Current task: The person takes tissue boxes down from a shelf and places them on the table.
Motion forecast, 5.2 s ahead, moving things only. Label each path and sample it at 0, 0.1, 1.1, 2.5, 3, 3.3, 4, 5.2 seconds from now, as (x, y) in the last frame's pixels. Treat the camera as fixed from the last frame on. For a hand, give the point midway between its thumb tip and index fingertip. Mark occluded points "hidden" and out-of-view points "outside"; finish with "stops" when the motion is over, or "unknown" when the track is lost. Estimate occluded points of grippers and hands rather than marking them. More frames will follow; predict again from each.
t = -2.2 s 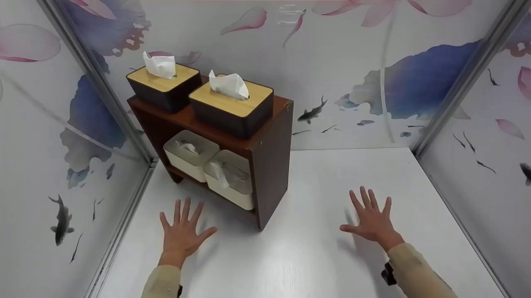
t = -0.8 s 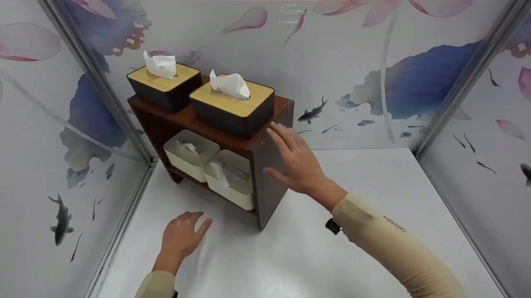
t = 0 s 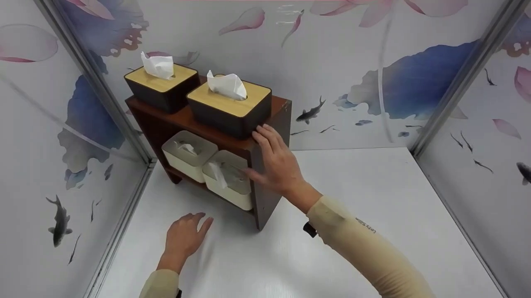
brown wooden shelf: (216, 146) (216, 146) (220, 128) (248, 127) (258, 128) (266, 128) (284, 128) (283, 128)
left hand: (213, 217) (213, 217) (213, 215) (171, 137) (180, 128) (187, 128) (205, 131) (206, 135)
right hand: (253, 152) (254, 152) (286, 135) (326, 121) (335, 120) (344, 120) (363, 119) (350, 88)

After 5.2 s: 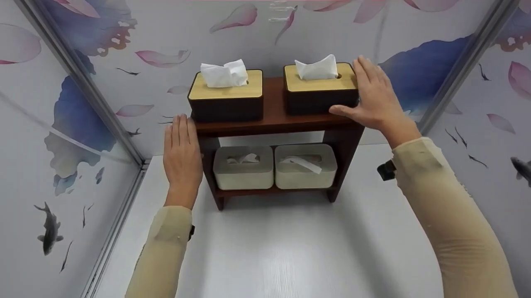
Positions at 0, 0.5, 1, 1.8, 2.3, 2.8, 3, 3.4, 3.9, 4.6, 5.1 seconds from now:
black tissue box with bamboo lid: (321, 88) (321, 87) (317, 90) (313, 94) (313, 94) (317, 96) (319, 101) (328, 113) (328, 132) (321, 170) (330, 180)
right hand: (345, 86) (328, 78) (324, 82) (320, 90) (318, 96) (321, 98) (325, 102) (335, 108) (336, 127) (330, 166) (337, 179)

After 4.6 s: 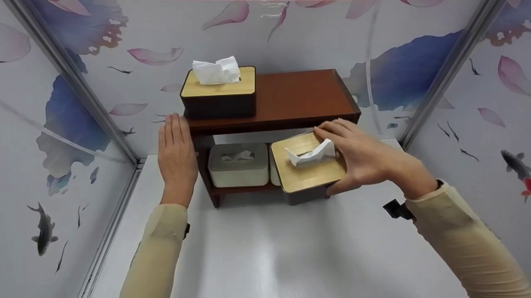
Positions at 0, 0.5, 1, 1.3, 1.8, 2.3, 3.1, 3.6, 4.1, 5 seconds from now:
black tissue box with bamboo lid: (314, 165) (324, 175) (334, 195) (341, 202) (359, 211) (365, 214) (370, 213) (371, 211) (367, 214) (367, 214)
right hand: (323, 161) (331, 174) (344, 192) (351, 198) (364, 207) (371, 212) (377, 215) (380, 213) (380, 208) (339, 205)

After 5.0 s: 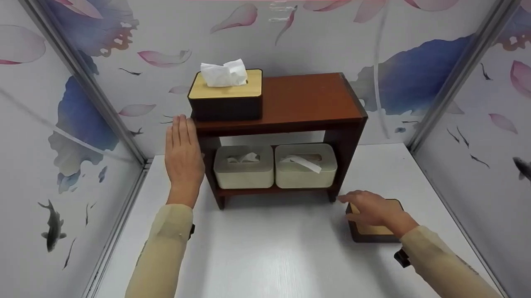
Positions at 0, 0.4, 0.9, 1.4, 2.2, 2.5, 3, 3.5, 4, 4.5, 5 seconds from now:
black tissue box with bamboo lid: (226, 95) (226, 95) (226, 95) (226, 95) (226, 95) (226, 95) (243, 100) (243, 101) (242, 101) (246, 104) (253, 106)
right hand: (345, 210) (318, 204) (288, 174) (269, 133) (250, 93) (251, 94) (266, 99) (258, 92) (256, 98) (258, 103) (265, 106)

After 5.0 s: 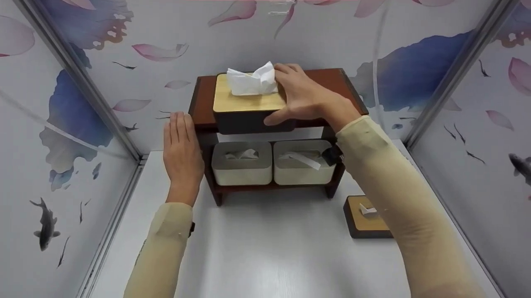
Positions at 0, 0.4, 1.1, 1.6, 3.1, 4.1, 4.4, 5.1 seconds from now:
black tissue box with bamboo lid: (254, 103) (252, 118) (259, 144) (270, 163) (300, 211) (318, 221) stops
right hand: (267, 102) (266, 116) (276, 141) (286, 160) (307, 206) (323, 216) (325, 217) (330, 220)

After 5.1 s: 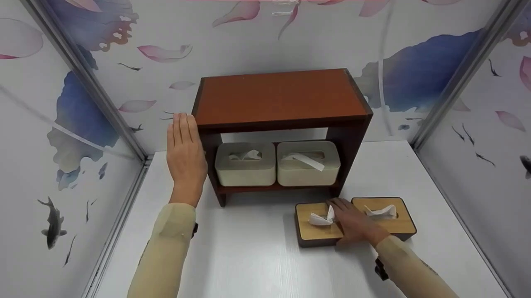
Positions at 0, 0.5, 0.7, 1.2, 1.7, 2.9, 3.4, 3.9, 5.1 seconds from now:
cream tissue box with gray lid: (308, 163) (308, 163) (308, 163) (308, 163) (308, 163) hidden (307, 163) (308, 165) (311, 177)
right hand: (334, 222) (329, 214) (324, 208) (307, 199) (297, 177) unknown

